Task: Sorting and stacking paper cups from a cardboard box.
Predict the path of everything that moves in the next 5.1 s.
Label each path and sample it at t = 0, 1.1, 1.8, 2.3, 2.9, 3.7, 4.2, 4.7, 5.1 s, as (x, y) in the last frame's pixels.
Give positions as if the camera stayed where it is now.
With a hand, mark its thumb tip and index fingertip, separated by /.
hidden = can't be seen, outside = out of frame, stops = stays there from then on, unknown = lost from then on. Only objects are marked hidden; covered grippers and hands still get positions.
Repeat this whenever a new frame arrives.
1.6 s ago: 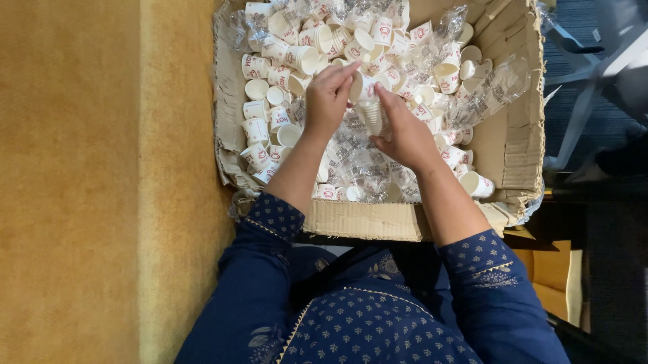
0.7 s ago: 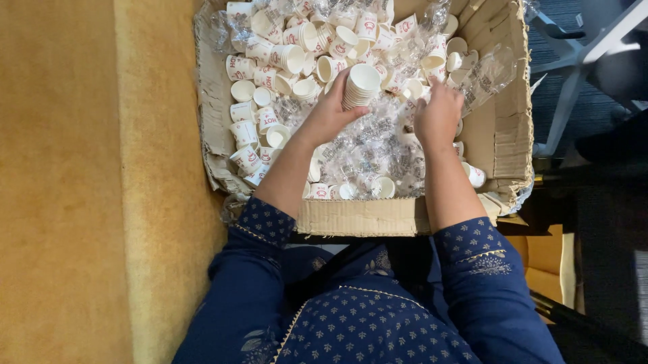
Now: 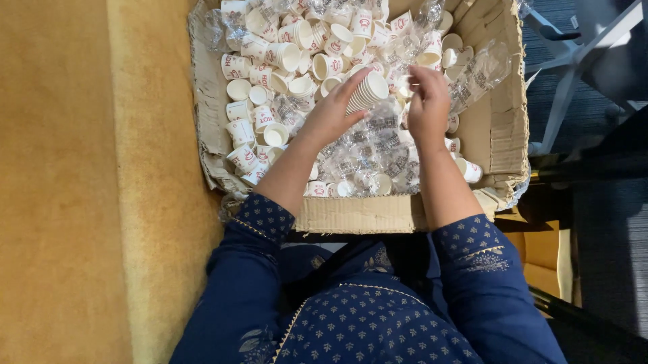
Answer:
tall stack of paper cups: (366, 92) (372, 99) (359, 85) (376, 100) (368, 92) (385, 86) (360, 105) (367, 102) (371, 99)
white paper cup: hidden hidden hidden hidden hidden (290, 76) (345, 75) hidden hidden
left hand: (368, 116)/(367, 68) (376, 135)/(371, 65) (372, 118)/(349, 48) (371, 139)/(373, 67) (374, 138)/(357, 58) (296, 76)/(289, 70) (334, 76)/(332, 62) (292, 60)/(293, 60) (270, 83)/(256, 67)
right hand: (413, 94)/(403, 74) (360, 125)/(393, 62) (401, 128)/(413, 114) (404, 80)/(403, 83) (361, 120)/(381, 63) (369, 107)/(408, 54) (356, 132)/(367, 73) (356, 132)/(374, 73) (356, 127)/(385, 66)

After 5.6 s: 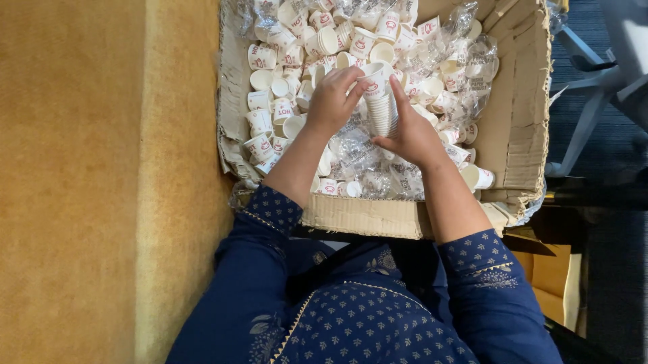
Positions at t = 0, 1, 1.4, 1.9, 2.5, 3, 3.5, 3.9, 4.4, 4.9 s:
tall stack of paper cups: (381, 110) (419, 89) (419, 90) (417, 89) (412, 91) (411, 93) (380, 105) (408, 92) (413, 90) (379, 109)
white paper cup: hidden (358, 85) (361, 80) (364, 76) (357, 68) (352, 56) (372, 76) hidden hidden hidden
white paper cup: hidden hidden hidden hidden hidden hidden hidden (337, 71) (343, 79) (374, 80)
left hand: (368, 82)/(361, 77) (360, 100)/(357, 96) (352, 79)/(351, 73) (357, 79)/(356, 73) (353, 66)/(347, 47) (362, 73)/(342, 43) (371, 79)/(373, 67) (348, 71)/(338, 61) (351, 86)/(338, 65) (375, 80)/(372, 51)
right hand: (374, 145)/(395, 76) (391, 112)/(450, 58) (392, 112)/(449, 58) (389, 112)/(447, 56) (388, 115)/(441, 59) (387, 117)/(439, 58) (370, 139)/(404, 78) (383, 122)/(429, 65) (389, 114)/(443, 60) (369, 145)/(396, 75)

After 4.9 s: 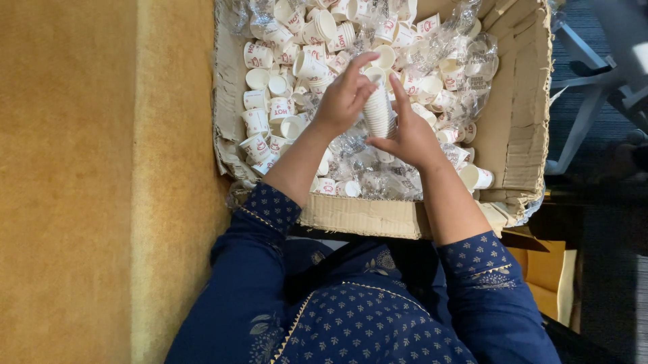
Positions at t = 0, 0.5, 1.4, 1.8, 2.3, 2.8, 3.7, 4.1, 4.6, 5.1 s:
tall stack of paper cups: (378, 109) (427, 90) (427, 89) (465, 84) (566, 108) (616, 126) (538, 155) (495, 141) (480, 139) (482, 148)
clear plastic sleeve: hidden hidden (378, 120) (377, 137) (447, 139) (465, 140) (472, 141) (489, 142) (479, 145) (481, 156)
left hand: (373, 81)/(370, 51) (368, 87)/(364, 71) (380, 103)/(366, 93) (361, 148)/(367, 140) (454, 160)/(448, 101) (446, 162)/(458, 134) (473, 171)/(476, 118) (483, 172)/(478, 114) (474, 161)/(486, 114) (480, 170)/(480, 143)
right hand: (367, 145)/(394, 76) (397, 108)/(456, 64) (399, 107)/(458, 63) (439, 84)/(514, 70) (526, 123)/outside (572, 128)/outside (496, 170)/(636, 175) (483, 173)/(530, 140) (456, 174)/(489, 129) (481, 172)/(514, 152)

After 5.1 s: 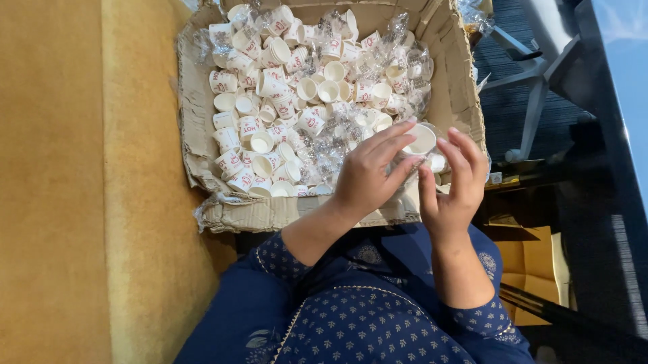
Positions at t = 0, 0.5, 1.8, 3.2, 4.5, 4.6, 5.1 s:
tall stack of paper cups: (416, 141) (414, 146) (412, 164) (408, 206) outside outside outside
clear plastic sleeve: (416, 148) (419, 153) (416, 161) (408, 201) outside outside outside
left hand: (418, 160)/(413, 136) (415, 159)/(418, 149) (411, 161)/(401, 153) (404, 153)/(402, 150) (582, 211)/(583, 212) (624, 207)/(625, 201) outside
right hand: (420, 162)/(441, 139) (420, 167)/(432, 159) (419, 174)/(454, 172) (420, 164)/(418, 139) outside outside outside

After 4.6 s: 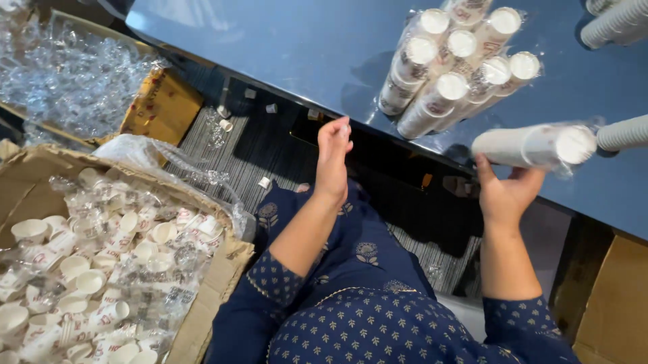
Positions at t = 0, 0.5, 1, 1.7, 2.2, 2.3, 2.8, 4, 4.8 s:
tall stack of paper cups: (532, 147) (504, 129) (514, 126) (509, 124) hidden hidden hidden hidden hidden
clear plastic sleeve: (537, 148) (507, 128) (517, 125) (512, 123) hidden hidden hidden hidden hidden
short stack of paper cups: hidden hidden hidden hidden hidden hidden hidden (119, 251) (143, 240)
left hand: (343, 132)/(346, 122) (390, 78)/(407, 58) (380, 68)/(394, 40) (360, 107)/(354, 84) (260, 337)/(302, 356) outside outside (120, 254)/(98, 249) (109, 263)/(88, 256)
right hand: (481, 152)/(531, 136) (464, 149)/(493, 135) (568, 142)/(548, 104) (554, 137)/(539, 109) (432, 204)/(441, 172) (378, 207)/(395, 172) (260, 247)/(273, 204) (131, 252)/(106, 233) (155, 243)/(136, 227)

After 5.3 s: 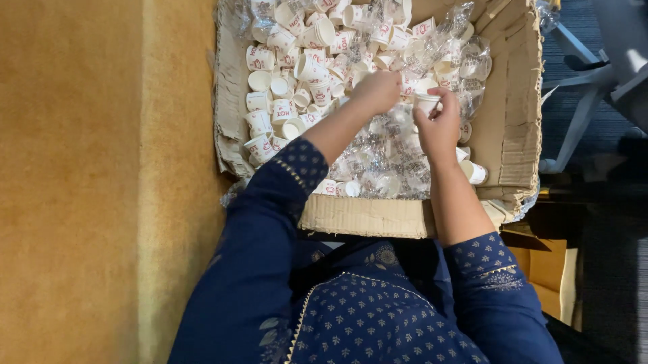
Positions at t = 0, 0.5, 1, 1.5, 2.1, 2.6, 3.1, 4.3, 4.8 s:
short stack of paper cups: (427, 104) (396, 113) (387, 99) (388, 113) (389, 109) (386, 104) (386, 99) (390, 109) (391, 106)
white paper cup: (407, 84) (392, 97) hidden hidden hidden hidden hidden hidden hidden
white paper cup: hidden hidden hidden (410, 117) (398, 102) hidden hidden hidden hidden
white paper cup: hidden hidden hidden hidden hidden hidden hidden (433, 103) (421, 114)
left hand: (398, 86)/(397, 89) (382, 97)/(391, 85) (395, 120)/(391, 82) (392, 131)/(388, 96) (390, 130)/(394, 82) (387, 121)/(396, 87) (389, 117)/(387, 82) (389, 125)/(398, 89) (391, 123)/(392, 88)
right hand: (412, 114)/(423, 96) (389, 122)/(414, 79) (402, 102)/(397, 94) (423, 114)/(418, 106) (411, 104)/(407, 98) (430, 103)/(426, 102) (412, 126)/(409, 119) (436, 102)/(431, 99) (428, 114)/(436, 108)

